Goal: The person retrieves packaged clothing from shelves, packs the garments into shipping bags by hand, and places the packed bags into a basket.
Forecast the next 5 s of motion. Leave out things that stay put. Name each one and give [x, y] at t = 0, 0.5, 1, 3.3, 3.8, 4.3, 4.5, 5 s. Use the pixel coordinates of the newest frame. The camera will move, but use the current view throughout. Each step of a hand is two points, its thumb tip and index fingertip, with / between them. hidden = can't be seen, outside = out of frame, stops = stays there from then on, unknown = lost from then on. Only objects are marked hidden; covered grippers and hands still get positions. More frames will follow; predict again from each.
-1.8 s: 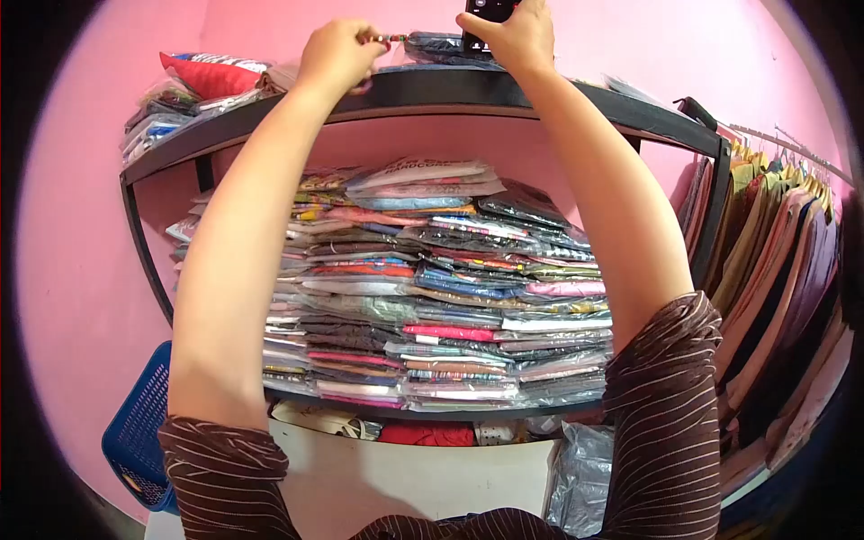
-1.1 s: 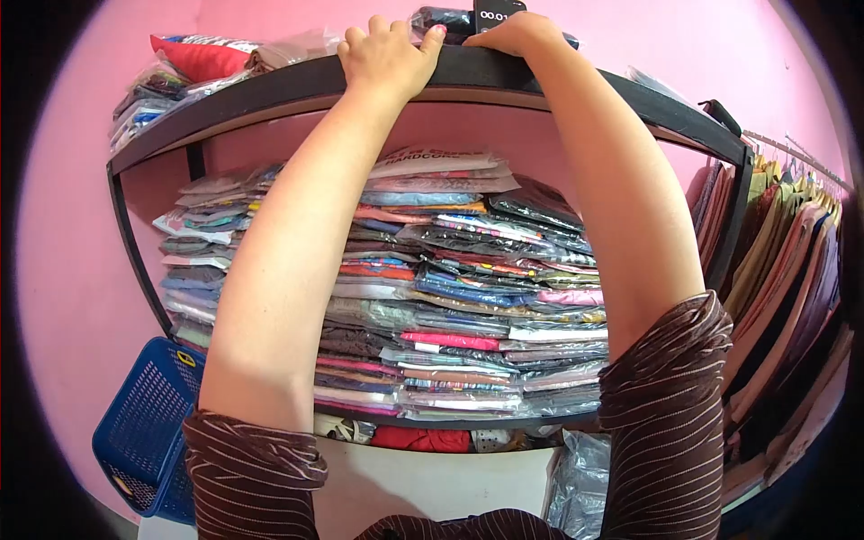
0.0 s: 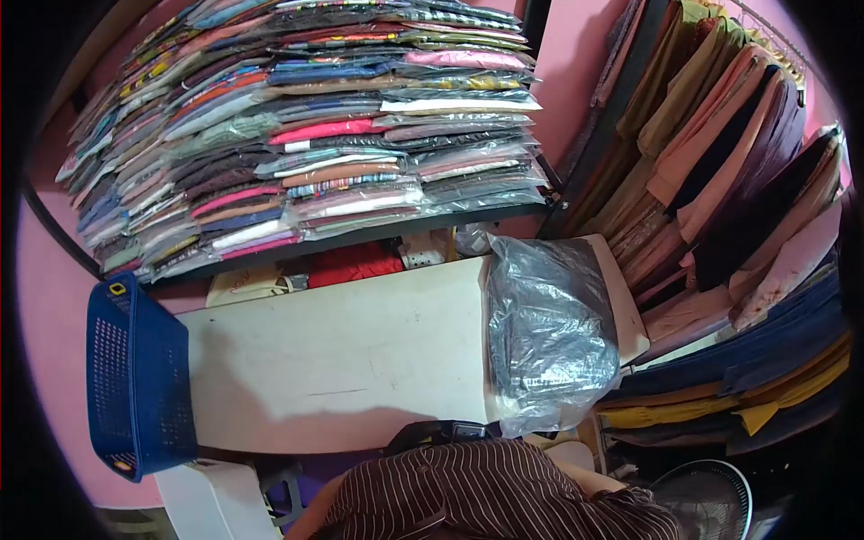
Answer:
packaged white T-shirt with red lettering: outside outside outside outside outside [222, 40] [268, 253] [343, 360]
left hand: [376, 448]/[375, 446] [374, 452]/[371, 453] [321, 432]/[321, 426] unknown
right hand: [508, 438]/[505, 435] [506, 420]/[501, 417] [428, 415]/[424, 411] outside outside [324, 89]/[312, 71] [356, 314]/[348, 303] [406, 386]/[422, 371]

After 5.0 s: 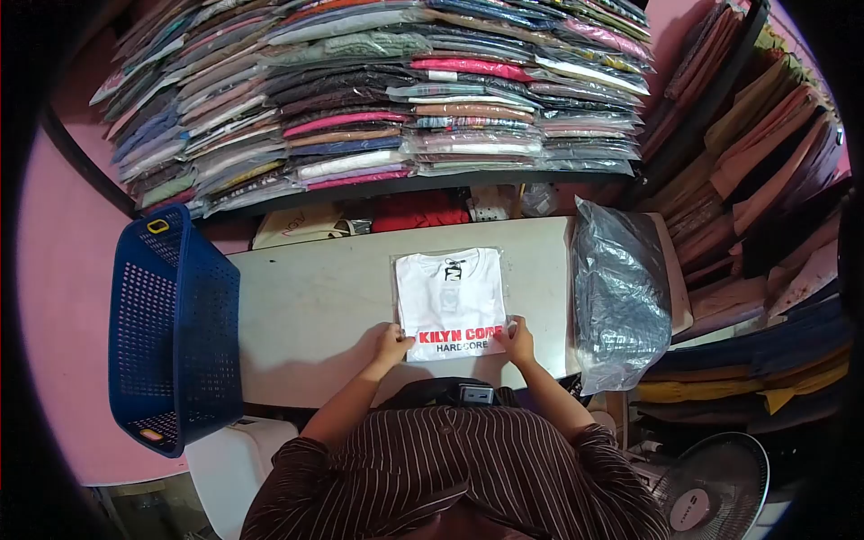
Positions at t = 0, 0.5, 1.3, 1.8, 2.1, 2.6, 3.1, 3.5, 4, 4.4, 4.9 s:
packaged blue graphic T-shirt: outside outside outside outside outside outside [408, 310] [415, 322] [437, 318] [431, 323] [431, 315]
left hand: [411, 338]/[401, 331] [445, 339]/[439, 309] [416, 345]/[400, 320] [411, 351]/[395, 329] [402, 357]/[385, 334] [401, 356]/[384, 333] [382, 330]/[382, 322] [396, 347]/[392, 336] [386, 320]/[382, 315] [387, 313]/[379, 299] [389, 306]/[376, 296]
right hand: [497, 334]/[511, 321] [457, 329]/[462, 300] [481, 329]/[485, 302] [447, 260]/[452, 237] outside [310, 19]/outside [476, 364]/[465, 350] [472, 337]/[478, 325] [491, 316]/[497, 308] [473, 325]/[484, 319] [475, 313]/[483, 307]

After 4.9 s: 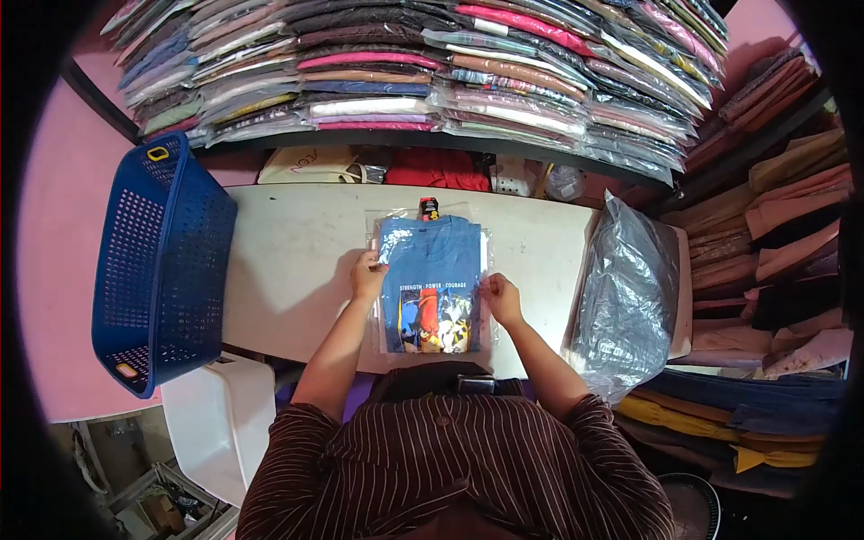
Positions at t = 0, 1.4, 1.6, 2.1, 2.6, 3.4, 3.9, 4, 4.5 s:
black shipping bag: hidden hidden hidden hidden [605, 339] [633, 359] [688, 376] [701, 380] [665, 353]
clear plastic pack of shipping bags: [625, 298] [625, 298] [632, 300] [648, 311] [642, 303] [656, 309] [674, 305] [678, 302] [629, 301]
left hand: [386, 265]/[374, 251] [449, 308]/[439, 273] [509, 319]/[511, 293] [628, 345]/[629, 337] [621, 345]/[635, 325] [624, 355]/[637, 340] [658, 377]/[668, 337] [663, 383]/[672, 330] [608, 373]/[615, 351]
right hand: [476, 291]/[486, 286] [590, 396]/[603, 380] [603, 374]/[604, 368] [639, 357]/[647, 351] [611, 342]/[617, 328] [643, 360]/[647, 357] [706, 356]/[708, 352] [716, 356]/[718, 353] [687, 325]/[687, 317]

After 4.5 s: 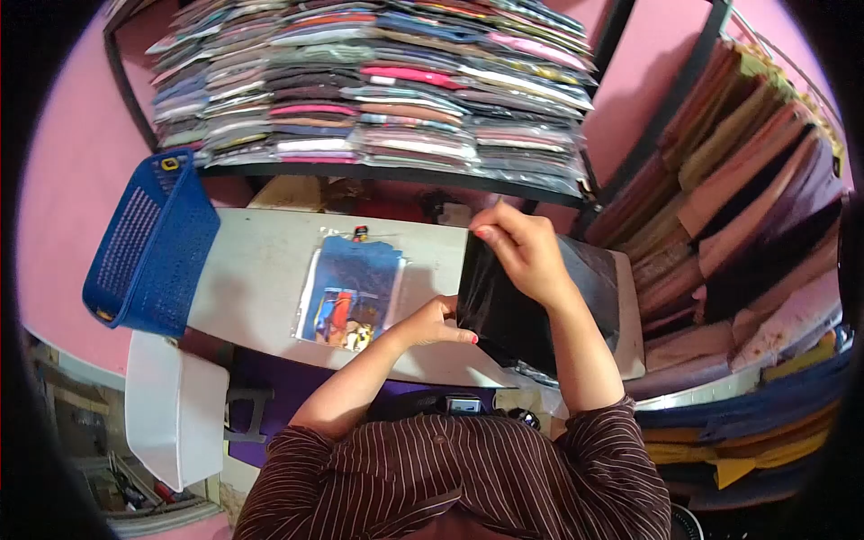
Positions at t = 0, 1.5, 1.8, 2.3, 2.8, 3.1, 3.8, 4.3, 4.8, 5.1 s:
packaged white T-shirt with red lettering: [396, 290] [396, 290] [396, 290] [355, 295] [356, 280] [354, 285] [347, 295] [302, 297] [297, 300] [307, 285]
packaged blue graphic T-shirt: [351, 293] [351, 293] [358, 295] [363, 293] [367, 261] [367, 277] [356, 283] [318, 288] [310, 291] [353, 312]
black shipping bag: [520, 304] [255, 290] [250, 284] [250, 284] [250, 284] [250, 284] [249, 285] [242, 279] [238, 263] [256, 238]
left hand: [475, 340]/[483, 320] [242, 307]/[226, 300] [292, 297]/[285, 281] [335, 298]/[313, 284] [366, 297]/[349, 262] [358, 299]/[359, 268] [280, 297]/[277, 295] [259, 287]/[260, 284] [255, 271]/[258, 263] [261, 266]/[266, 258]
right hand: [479, 231]/[479, 225] [383, 292]/[400, 283] [384, 302]/[412, 303] [389, 306]/[403, 295] [376, 289]/[372, 278] [370, 277]/[359, 255] [378, 287]/[374, 279] [331, 288]/[324, 280] [319, 291]/[320, 286] [316, 274]/[325, 272]

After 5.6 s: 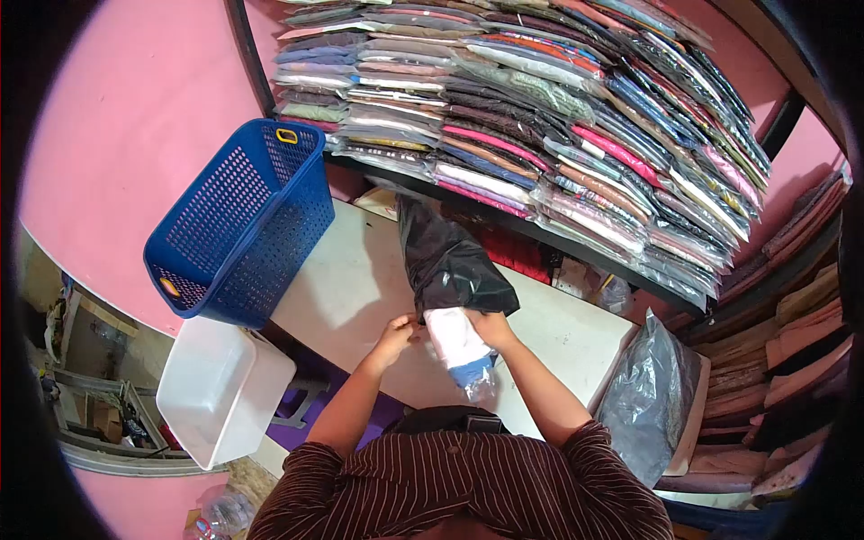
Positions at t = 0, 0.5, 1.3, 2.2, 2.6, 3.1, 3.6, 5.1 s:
packaged blue graphic T-shirt: [470, 370] [463, 373] [452, 364] [453, 240] [442, 246] hidden hidden hidden
black shipping bag: [451, 266] [416, 298] [405, 299] [397, 278] [401, 269] [435, 325] [450, 329] [495, 288]
left hand: [412, 322]/[417, 315] [380, 326]/[409, 331] [411, 390]/[392, 359] [303, 263]/[313, 250] [326, 276]/[334, 267] [375, 318]/[362, 303] [379, 373]/[373, 371] [454, 261]/[457, 244]
right hand: [462, 308]/[462, 298] [441, 330]/[448, 307] [492, 322]/[487, 297] [489, 224]/[490, 222] [488, 208]/[483, 207] [510, 341]/[518, 342] [535, 343]/[549, 330] [533, 324]/[540, 312]

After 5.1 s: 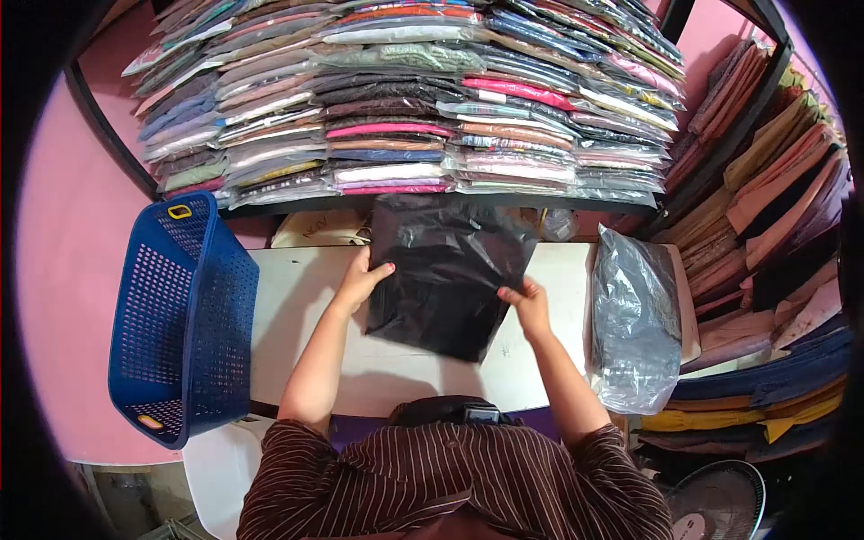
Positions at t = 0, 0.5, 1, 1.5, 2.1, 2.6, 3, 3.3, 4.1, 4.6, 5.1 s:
black shipping bag: [445, 277] [450, 312] [452, 310] [452, 300] [451, 303] [450, 301] [451, 302] [451, 301] [424, 295] [104, 296] [105, 352]
left hand: [393, 267]/[388, 248] [392, 373]/[404, 350] [403, 380]/[409, 373] [403, 349]/[400, 346] [402, 357]/[392, 363] [428, 375]/[433, 360] [426, 373]/[431, 357] [405, 373]/[411, 357] [363, 336]/[366, 332] unknown
right hand: [498, 294]/[500, 279] [515, 351]/[506, 340] [510, 371]/[508, 366] [510, 348]/[516, 349] [504, 355]/[513, 355] [504, 354]/[511, 348] [476, 372]/[465, 359] [507, 364]/[500, 352] [505, 264]/[500, 266] [142, 72]/[140, 72] [103, 249]/[104, 253]

